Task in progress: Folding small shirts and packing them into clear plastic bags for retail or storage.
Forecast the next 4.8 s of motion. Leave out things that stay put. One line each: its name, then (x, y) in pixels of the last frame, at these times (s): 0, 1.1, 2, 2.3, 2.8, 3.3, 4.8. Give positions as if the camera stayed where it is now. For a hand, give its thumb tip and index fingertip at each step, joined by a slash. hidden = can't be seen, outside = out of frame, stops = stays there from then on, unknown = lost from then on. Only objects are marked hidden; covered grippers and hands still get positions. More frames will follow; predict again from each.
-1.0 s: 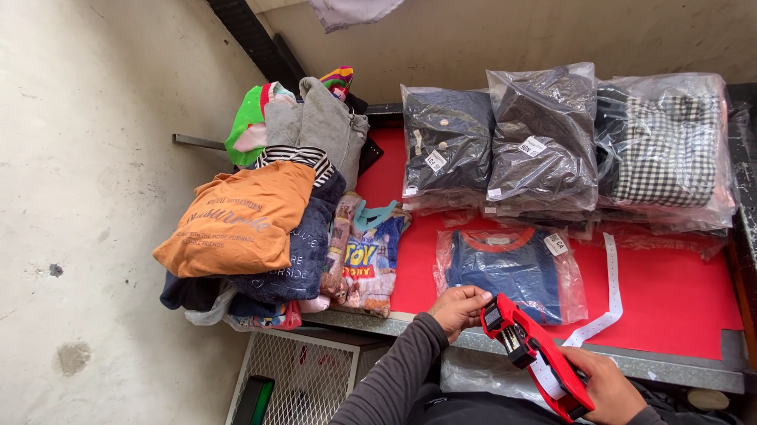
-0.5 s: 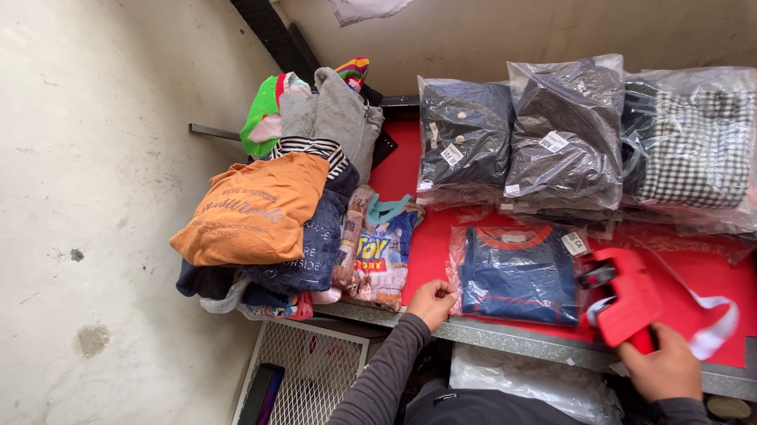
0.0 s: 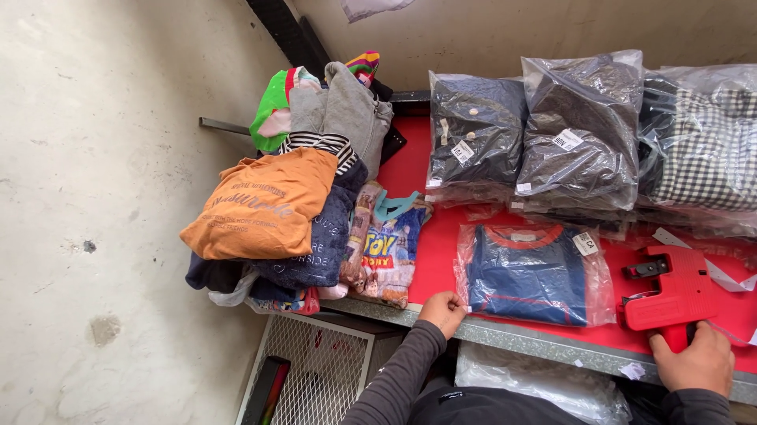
small white price sticker: (466, 309) (452, 303) (459, 307) (461, 307) (460, 307) (463, 301) hidden
left hand: (464, 308)/(463, 310) (454, 308)/(448, 304) (458, 308)/(458, 309) (459, 308)/(458, 308) (464, 310)/(454, 305) (449, 304)/(455, 300) (510, 287)/(487, 246)
right hand: (654, 335)/(692, 335) (537, 325)/(538, 296) (539, 325)/(538, 295) (539, 325)/(538, 295) (539, 326)/(538, 296) (539, 326)/(538, 295) (530, 287)/(550, 256)

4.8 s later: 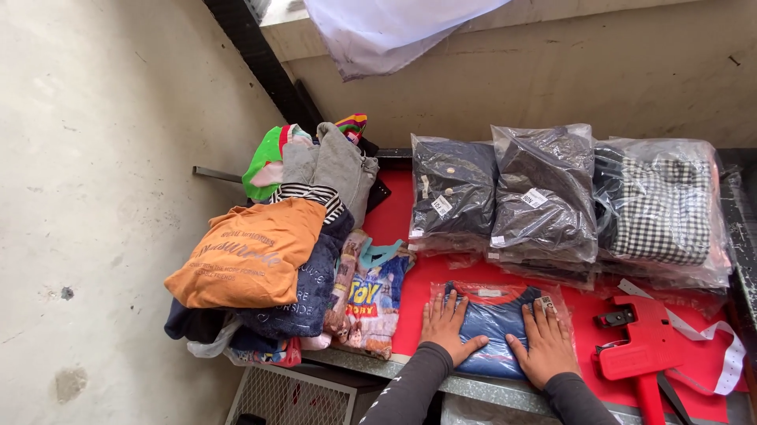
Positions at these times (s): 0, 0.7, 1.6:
left hand: (488, 337)/(465, 296) (513, 375)/(519, 359) (485, 330)/(466, 293)
right hand: (509, 337)/(525, 306) (574, 321)/(570, 313) (506, 322)/(525, 294)

